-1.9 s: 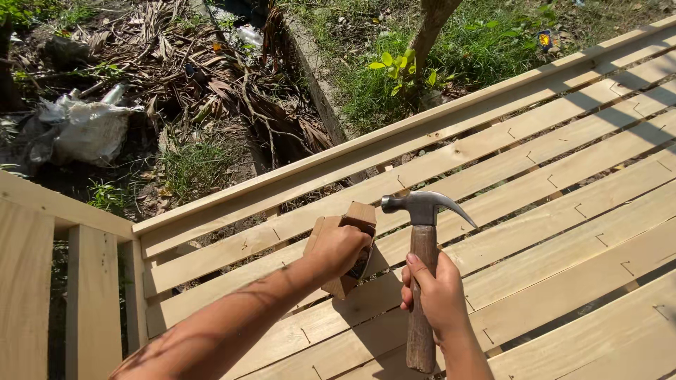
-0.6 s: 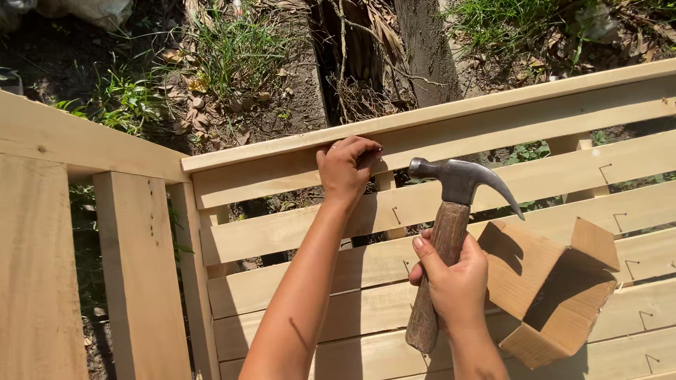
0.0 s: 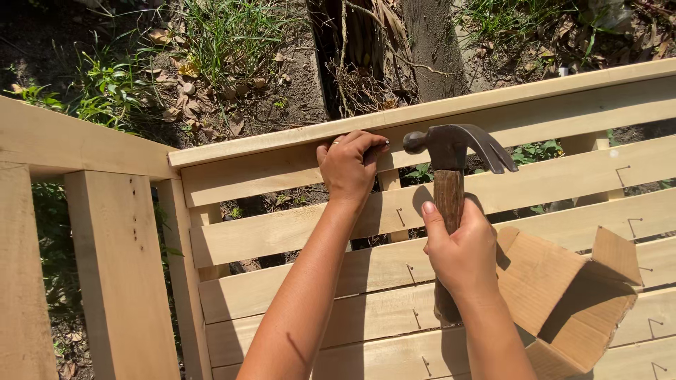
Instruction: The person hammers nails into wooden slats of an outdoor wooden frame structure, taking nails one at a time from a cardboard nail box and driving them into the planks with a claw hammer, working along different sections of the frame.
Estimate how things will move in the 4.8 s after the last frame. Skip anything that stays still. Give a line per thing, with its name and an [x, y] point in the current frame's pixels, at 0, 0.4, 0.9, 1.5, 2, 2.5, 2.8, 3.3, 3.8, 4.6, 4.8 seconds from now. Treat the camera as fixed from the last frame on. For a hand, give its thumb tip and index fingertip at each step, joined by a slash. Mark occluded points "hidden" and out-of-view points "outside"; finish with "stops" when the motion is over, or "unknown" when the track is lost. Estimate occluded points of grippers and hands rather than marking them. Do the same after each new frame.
claw hammer with wooden handle: [449, 201] [432, 174] [455, 218] [445, 211] [426, 164] [459, 166] [446, 164] [412, 155] [431, 159] outside [675, 330]
left hand: [381, 144]/[383, 142] [377, 151]/[385, 143] [376, 185]/[341, 107] [384, 174]/[347, 110] [388, 168]/[349, 105] [389, 167]/[351, 104] [391, 166]/[352, 104] [358, 139]/[338, 85] [337, 119]/[330, 72] [492, 242]/[490, 243] [485, 234]/[481, 235]
right hand: [426, 207]/[436, 222] [414, 190]/[421, 186] [439, 213]/[439, 229] [423, 211]/[430, 224] [408, 184]/[417, 182] [432, 177]/[447, 177] [424, 173]/[440, 171] [406, 176]/[422, 180] [409, 163]/[428, 176] outside/[675, 329] [661, 315]/[644, 325]

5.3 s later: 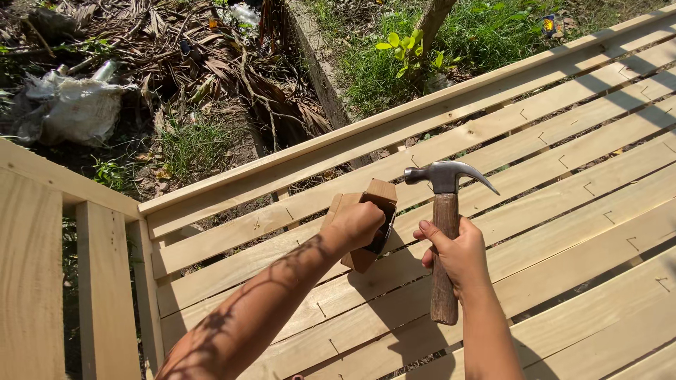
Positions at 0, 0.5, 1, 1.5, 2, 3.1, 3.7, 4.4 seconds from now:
claw hammer with wooden handle: [446, 225] [363, 209] [262, 236] [265, 240] [249, 233] [231, 206] [256, 197] [190, 213]
small steel nail: hidden [302, 194] [177, 220] [173, 221] [172, 219] [167, 218] [167, 218] hidden
left hand: [374, 227]/[375, 228] [310, 193]/[314, 194] [184, 220]/[186, 225] [180, 222]/[180, 223] [178, 221]/[182, 222] [189, 219]/[184, 218] [232, 204]/[206, 170] [230, 200]/[221, 181]
right hand: [424, 223]/[431, 228] [342, 222]/[350, 221] [248, 252]/[261, 250] [251, 255]/[263, 253] [235, 247]/[250, 243] [224, 217]/[236, 212] [245, 201]/[254, 207] [200, 229]/[205, 213]

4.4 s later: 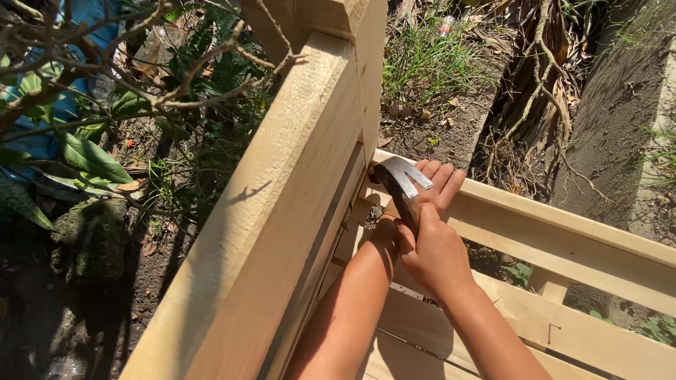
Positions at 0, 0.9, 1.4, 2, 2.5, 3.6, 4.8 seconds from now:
claw hammer with wooden handle: [407, 206] [398, 201] [413, 195] [412, 191] [503, 247] outside outside
left hand: [442, 201]/[455, 174] [450, 190]/[462, 166] [451, 190]/[465, 166] [448, 190]/[460, 166] [431, 212]/[454, 174] outside outside
right hand: [405, 236]/[424, 220] [405, 226]/[423, 215] [405, 215]/[426, 206] [407, 217]/[429, 203] [484, 257]/[495, 272] outside outside

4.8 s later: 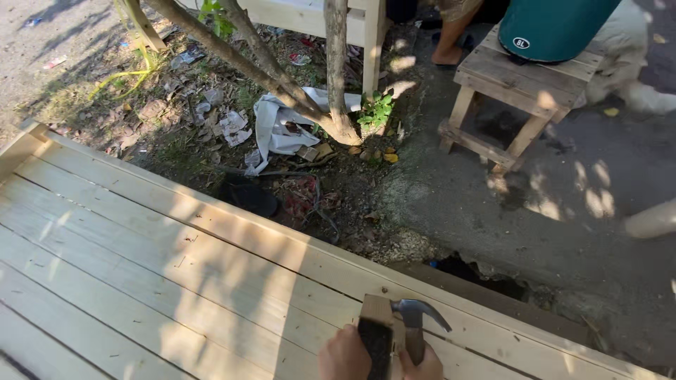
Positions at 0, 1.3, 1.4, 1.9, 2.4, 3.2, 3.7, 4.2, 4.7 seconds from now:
claw hammer with wooden handle: [414, 338] outside outside outside outside outside outside outside outside
cardboard nail box: [378, 336] [383, 376] [384, 376] outside outside outside outside outside outside
left hand: [356, 342]/[355, 340] [375, 350]/[376, 347] [378, 346]/[377, 342] outside outside outside outside outside outside
right hand: [399, 344]/[411, 335] outside outside outside outside outside outside outside outside

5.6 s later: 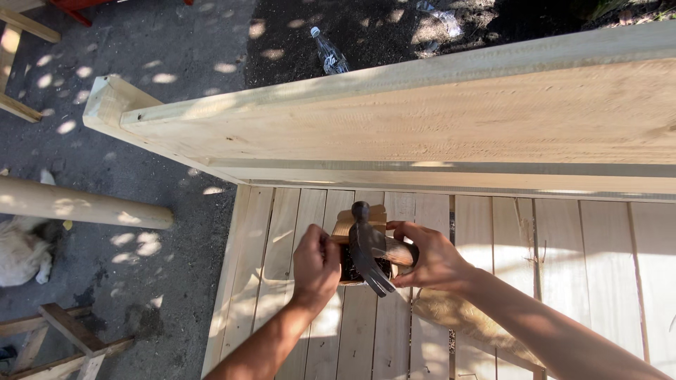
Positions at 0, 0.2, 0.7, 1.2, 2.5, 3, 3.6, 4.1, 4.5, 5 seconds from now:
claw hammer with wooden handle: [380, 249] [381, 251] [562, 283] [463, 289] [371, 281] [356, 265] [327, 234] [318, 227] [335, 238] [324, 226]
cardboard nail box: [359, 251] [360, 250] [511, 276] [542, 279] stops
left hand: [329, 241]/[327, 247] [310, 240]/[316, 239] [463, 249]/[470, 256] [438, 282]/[440, 288] [303, 198]/[301, 196] [306, 195]/[305, 193] [310, 197]/[309, 196] [311, 196]/[312, 194] [316, 233]/[315, 218] [313, 235]/[318, 220]
right hand: [391, 290]/[384, 232] [391, 285]/[389, 238] [556, 322]/[565, 274] [455, 310]/[473, 275] [357, 297]/[365, 277] [342, 276]/[347, 276] [314, 235]/[324, 244] [310, 223]/[320, 234] [329, 228]/[332, 241] [311, 220]/[315, 232]

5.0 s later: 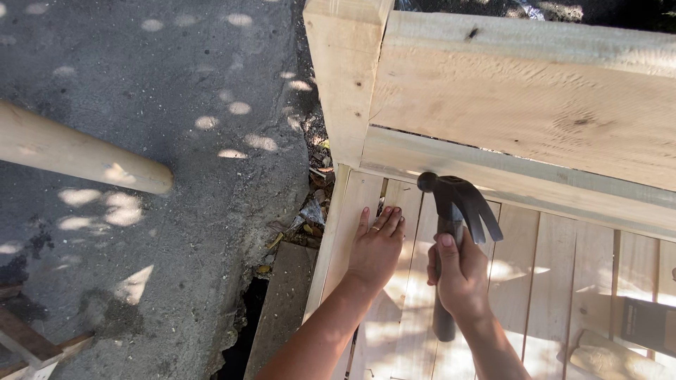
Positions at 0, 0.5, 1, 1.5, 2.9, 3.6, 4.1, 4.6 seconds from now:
claw hammer with wooden handle: [450, 237] [453, 245] [665, 342] outside outside [513, 281] [497, 279] [502, 275]
small steel nail: hidden hidden hidden hidden [631, 343] [393, 200] [403, 205] [405, 205]
left hand: [396, 236]/[400, 219] [394, 227]/[399, 210] [413, 192]/[393, 184] [656, 354]/[661, 346] [609, 340]/[615, 340] [400, 200]/[396, 199] [405, 205]/[404, 206] [408, 205]/[405, 207]
right hand: [435, 227]/[427, 240] [446, 224]/[439, 247] [643, 331]/[665, 355] outside [648, 347]/outside [491, 294]/[499, 294] [476, 290]/[491, 301] [481, 286]/[494, 290]

